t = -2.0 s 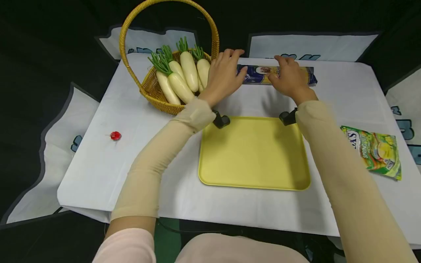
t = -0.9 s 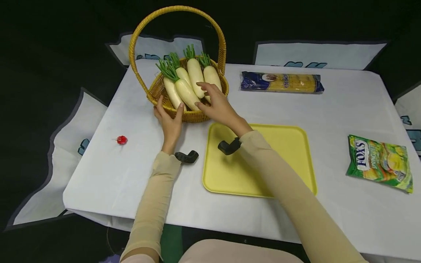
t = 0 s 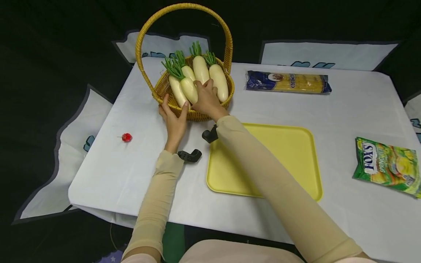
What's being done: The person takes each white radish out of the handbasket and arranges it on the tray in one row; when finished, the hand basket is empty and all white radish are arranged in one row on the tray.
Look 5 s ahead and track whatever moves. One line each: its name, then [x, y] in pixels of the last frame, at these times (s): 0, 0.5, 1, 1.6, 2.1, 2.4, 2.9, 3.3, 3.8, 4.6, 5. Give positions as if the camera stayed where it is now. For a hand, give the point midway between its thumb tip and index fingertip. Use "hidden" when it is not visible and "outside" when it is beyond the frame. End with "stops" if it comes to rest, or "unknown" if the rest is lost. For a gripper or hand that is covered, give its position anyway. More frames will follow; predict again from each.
white radish with green top: [189, 91] [191, 90] [192, 87] [199, 82] [212, 95] [230, 130] [227, 158] [221, 159] stops
right hand: [188, 94] [189, 93] [189, 88] [198, 78] [212, 92] [229, 124] [225, 151] [219, 153] [219, 154] [223, 126] [218, 95]

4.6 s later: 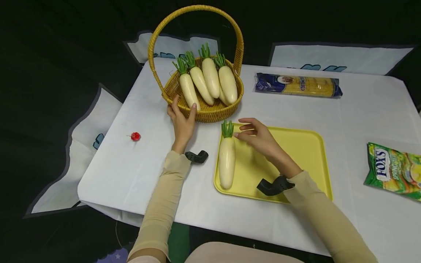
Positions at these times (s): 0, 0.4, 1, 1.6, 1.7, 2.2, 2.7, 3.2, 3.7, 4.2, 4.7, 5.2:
white radish with green top: [228, 84] [228, 84] [228, 84] [224, 83] [224, 84] [224, 83] [226, 79] [228, 76] [239, 89] [252, 143] [244, 161] [245, 164]
right hand: [232, 127] [228, 96] [225, 78] [220, 79] [220, 79] [220, 78] [222, 74] [225, 70] [237, 83] [248, 136] [242, 149] [241, 150]

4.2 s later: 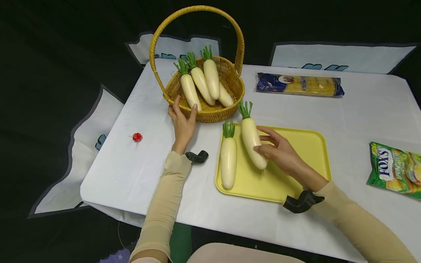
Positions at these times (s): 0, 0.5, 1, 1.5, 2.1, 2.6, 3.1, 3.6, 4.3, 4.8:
white radish with green top: [253, 143] [245, 161] [246, 164] [253, 165] stops
right hand: [250, 136] [243, 149] [242, 150] [246, 144] [233, 109] [219, 76] [213, 73] [210, 78] stops

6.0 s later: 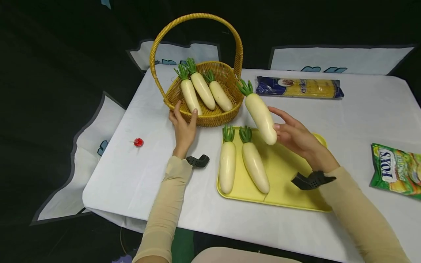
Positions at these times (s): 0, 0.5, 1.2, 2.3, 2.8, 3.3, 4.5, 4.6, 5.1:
white radish with green top: [261, 118] [271, 160] [263, 167] stops
right hand: [264, 117] [274, 159] [265, 169] [236, 98] [214, 86] [214, 88] [213, 94] stops

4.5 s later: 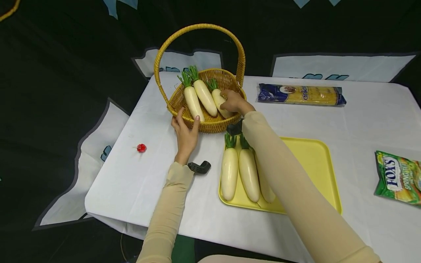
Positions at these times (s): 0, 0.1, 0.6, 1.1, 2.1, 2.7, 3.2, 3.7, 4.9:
white radish with green top: [221, 103] [221, 103] [221, 103] [220, 102] [223, 94] [267, 116] [290, 161] [282, 175] [282, 179]
right hand: [215, 100] [215, 100] [215, 100] [215, 97] [224, 89] [268, 111] [291, 155] [284, 168] [284, 142]

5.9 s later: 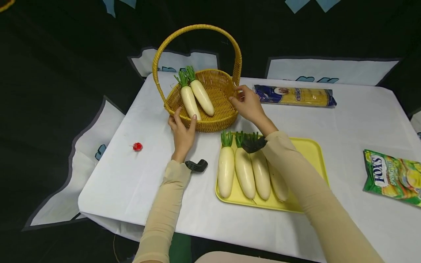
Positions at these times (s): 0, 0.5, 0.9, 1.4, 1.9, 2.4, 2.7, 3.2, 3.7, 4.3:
white radish with green top: [202, 97] [202, 97] [202, 97] [201, 97] [201, 97] [201, 98] [198, 95] [201, 91] [214, 93] [271, 131]
right hand: [227, 94] [206, 90] [203, 95] [202, 103] [201, 105] [201, 104] [198, 100] [200, 96] [216, 98] [272, 138]

